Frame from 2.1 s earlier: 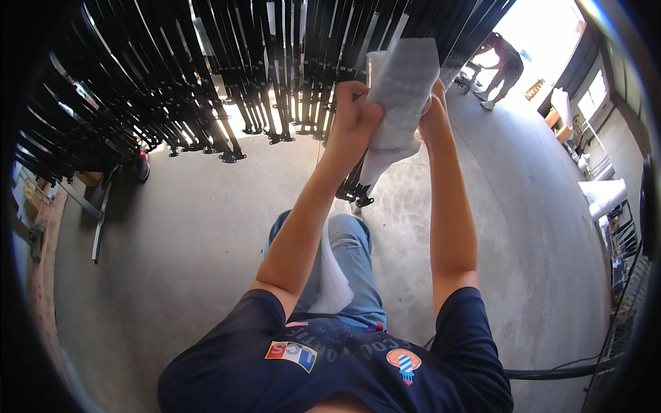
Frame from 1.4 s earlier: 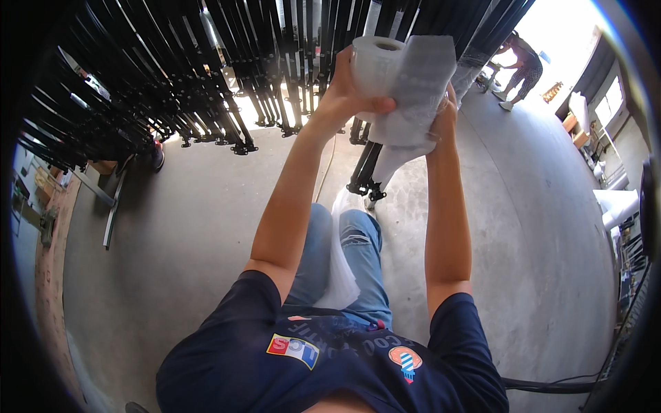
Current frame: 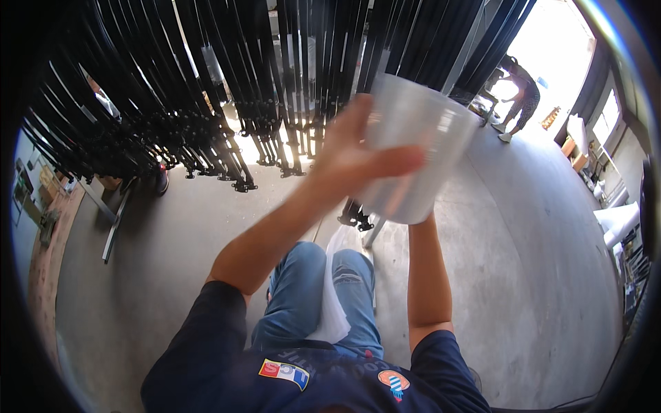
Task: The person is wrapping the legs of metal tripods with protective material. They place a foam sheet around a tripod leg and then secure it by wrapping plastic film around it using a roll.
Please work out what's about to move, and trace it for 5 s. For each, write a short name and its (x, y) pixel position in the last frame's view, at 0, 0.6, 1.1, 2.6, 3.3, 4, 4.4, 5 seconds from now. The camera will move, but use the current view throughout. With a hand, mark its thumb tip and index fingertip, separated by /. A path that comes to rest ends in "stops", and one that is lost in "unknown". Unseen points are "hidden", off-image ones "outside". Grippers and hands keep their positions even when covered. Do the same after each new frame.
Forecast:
roll of clear plastic film: (413, 147) (477, 145) (484, 132) (463, 90) (369, 63) (383, 77) (461, 115) (497, 128)
foam-wrapped bundle of black metal legs: (359, 210) (394, 137) (403, 149) (397, 148) (403, 145) (408, 156) (395, 178) (392, 133)
left hand: (414, 154)/(389, 107) (480, 161)/(442, 112) (483, 166)/(447, 106) (410, 140)/(402, 131) (387, 89)/(367, 67) (383, 92)/(370, 64) (444, 148)/(425, 100) (486, 160)/(453, 106)
right hand: (394, 147)/(403, 127) (419, 153)/(421, 133) (494, 174)/(475, 142) (429, 92)/(457, 79) (419, 86)/(405, 83) (413, 114)/(421, 97) (407, 118)/(419, 101) (512, 169)/(481, 128)

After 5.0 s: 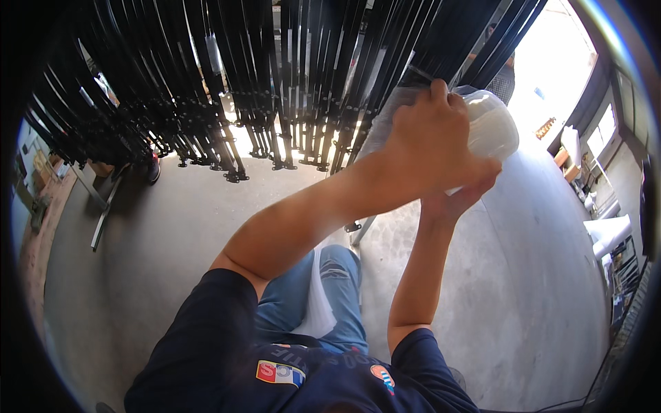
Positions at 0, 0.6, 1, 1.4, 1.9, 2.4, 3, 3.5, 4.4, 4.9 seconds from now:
roll of clear plastic film: (487, 129) (460, 152) (438, 116) (437, 122) (437, 123) (446, 126) (449, 116) (399, 67) (393, 86) (352, 111)
foam-wrapped bundle of black metal legs: (384, 129) (381, 139) (379, 138) (382, 140) (386, 141) (388, 141) (389, 142) (406, 147) (414, 150) (430, 152)
left hand: (475, 159)/(445, 107) (411, 95)/(412, 97) (412, 90)/(416, 92) (414, 90)/(413, 93) (418, 76)/(421, 88) (418, 80)/(422, 87) (414, 78)/(419, 91) (420, 98)/(430, 81) (414, 99)/(394, 71) (358, 124)/(353, 92)
right hand: (501, 170)/(471, 130) (495, 162)/(466, 128) (453, 111)/(426, 92) (429, 110)/(435, 83) (440, 102)/(434, 77) (456, 125)/(446, 93) (445, 114)/(444, 92) (426, 101)/(416, 88) (438, 108)/(433, 98) (426, 141)/(439, 118)

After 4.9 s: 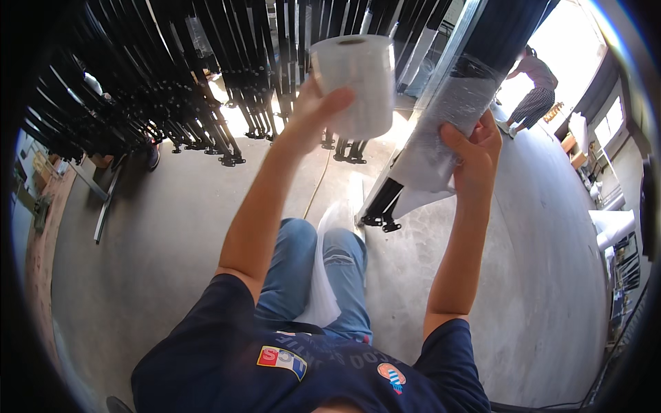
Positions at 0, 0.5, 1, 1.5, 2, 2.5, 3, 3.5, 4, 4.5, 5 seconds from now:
roll of clear plastic film: (354, 87) (436, 218) (440, 237) (454, 196) (419, 179) (376, 160) (325, 141) (314, 160) (327, 238) (409, 248) (412, 244)
foam-wrapped bundle of black metal legs: (442, 134) (434, 128) (434, 128) (433, 129) (392, 135) (380, 117) (390, 117) (416, 134) (394, 119) (427, 141) (427, 141)
left hand: (361, 102)/(354, 66) (419, 250)/(431, 176) (431, 143)/(423, 112) (424, 137)/(436, 143) (400, 140)/(386, 111) (397, 189)/(401, 179) (330, 157)/(334, 133) (311, 190)/(318, 134) (345, 280)/(306, 194) (400, 289)/(389, 218) (392, 276)/(397, 219)
right hand: (440, 123)/(454, 97) (446, 178)/(459, 154) (476, 259)/(474, 228) (464, 194)/(447, 171) (350, 142)/(357, 121) (341, 141)/(347, 119) (351, 138)/(356, 115) (362, 158)/(368, 130) (352, 180)/(369, 159) (437, 294)/(414, 226) (410, 277)/(431, 225)

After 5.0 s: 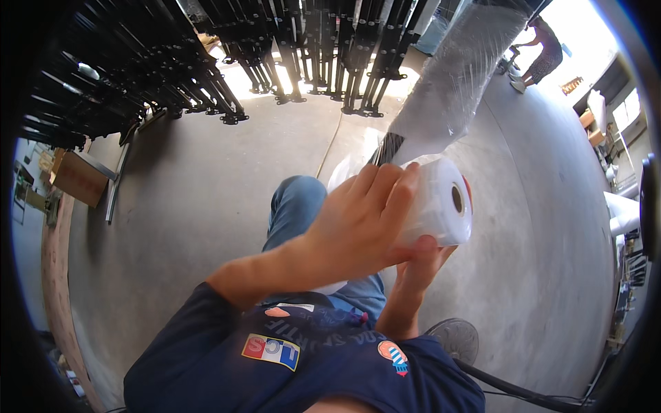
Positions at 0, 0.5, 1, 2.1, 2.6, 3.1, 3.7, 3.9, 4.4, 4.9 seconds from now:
roll of clear plastic film: (434, 201) (456, 224) (368, 75) (324, 142) (387, 184) (414, 202) (444, 180) (423, 162) (406, 161) (405, 171)
foam-wrapped bundle of black metal legs: (449, 83) (457, 89) (450, 76) (413, 61) (407, 69) (464, 90) (454, 101) (420, 82) (402, 74) (412, 68)
left hand: (409, 238)/(417, 170) (430, 138)/(442, 120) (411, 136)/(390, 120) (333, 187)/(302, 122) (375, 232)/(350, 146) (386, 171)/(384, 125) (395, 171)/(407, 143) (391, 171)/(385, 145) (379, 140)/(368, 127) (381, 128)/(370, 122)
right hand: (431, 240)/(454, 182) (479, 243)/(488, 198) (372, 105)/(378, 83) (358, 128)/(362, 116) (365, 131)/(367, 121) (415, 231)/(429, 175) (473, 173)/(453, 153) (455, 154)/(431, 134) (448, 158)/(417, 127) (457, 177)/(409, 139)

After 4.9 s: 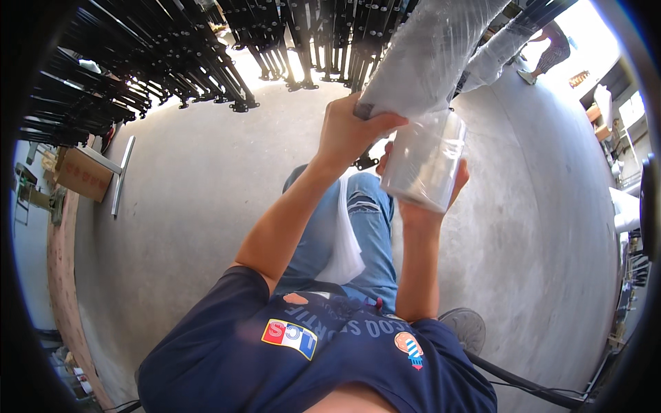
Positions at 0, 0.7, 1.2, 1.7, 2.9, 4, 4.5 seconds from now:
roll of clear plastic film: (423, 160) (486, 185) (465, 174) (421, 195) (397, 209) stops
foam-wrapped bundle of black metal legs: (429, 57) (435, 45) (431, 85) (527, 39) stops
left hand: (399, 116)/(387, 110) (392, 119)/(386, 78) (405, 106)/(397, 85) (402, 152)/(400, 119) (410, 110)/(410, 89) outside outside
right hand: (474, 167)/(426, 128) (510, 208)/(482, 155) (494, 188)/(473, 158) (424, 196)/(435, 192) (434, 153)/(435, 146) outside outside

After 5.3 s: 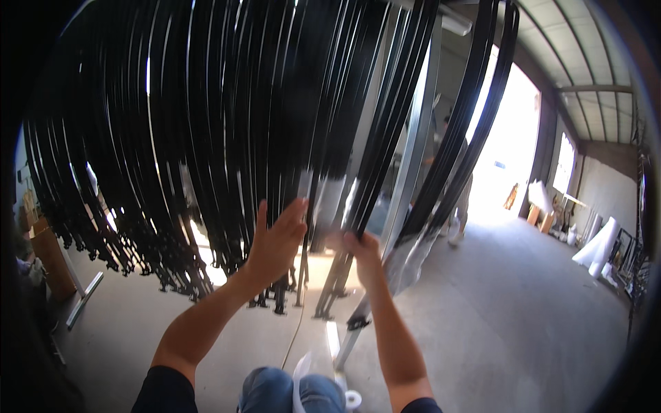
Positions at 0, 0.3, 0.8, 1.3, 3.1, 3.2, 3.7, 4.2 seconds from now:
bundle of bare black metal legs: (360, 215) (352, 209) (335, 204) (362, 208) (382, 139) (382, 139) (379, 141) (364, 142)
left hand: (290, 237)/(296, 228) (292, 236)/(313, 213) (299, 230)/(310, 202) (289, 214)/(302, 175) (368, 155)/(376, 120) (367, 150)/(373, 118) (369, 133)/(365, 131) (351, 114)/(349, 120)
right hand: (342, 234)/(335, 233) (335, 233)/(328, 230) (307, 233)/(309, 218) (334, 225)/(334, 219) (340, 186)/(368, 179) (342, 185)/(368, 180) (362, 181)/(372, 182) (351, 167)/(369, 159)

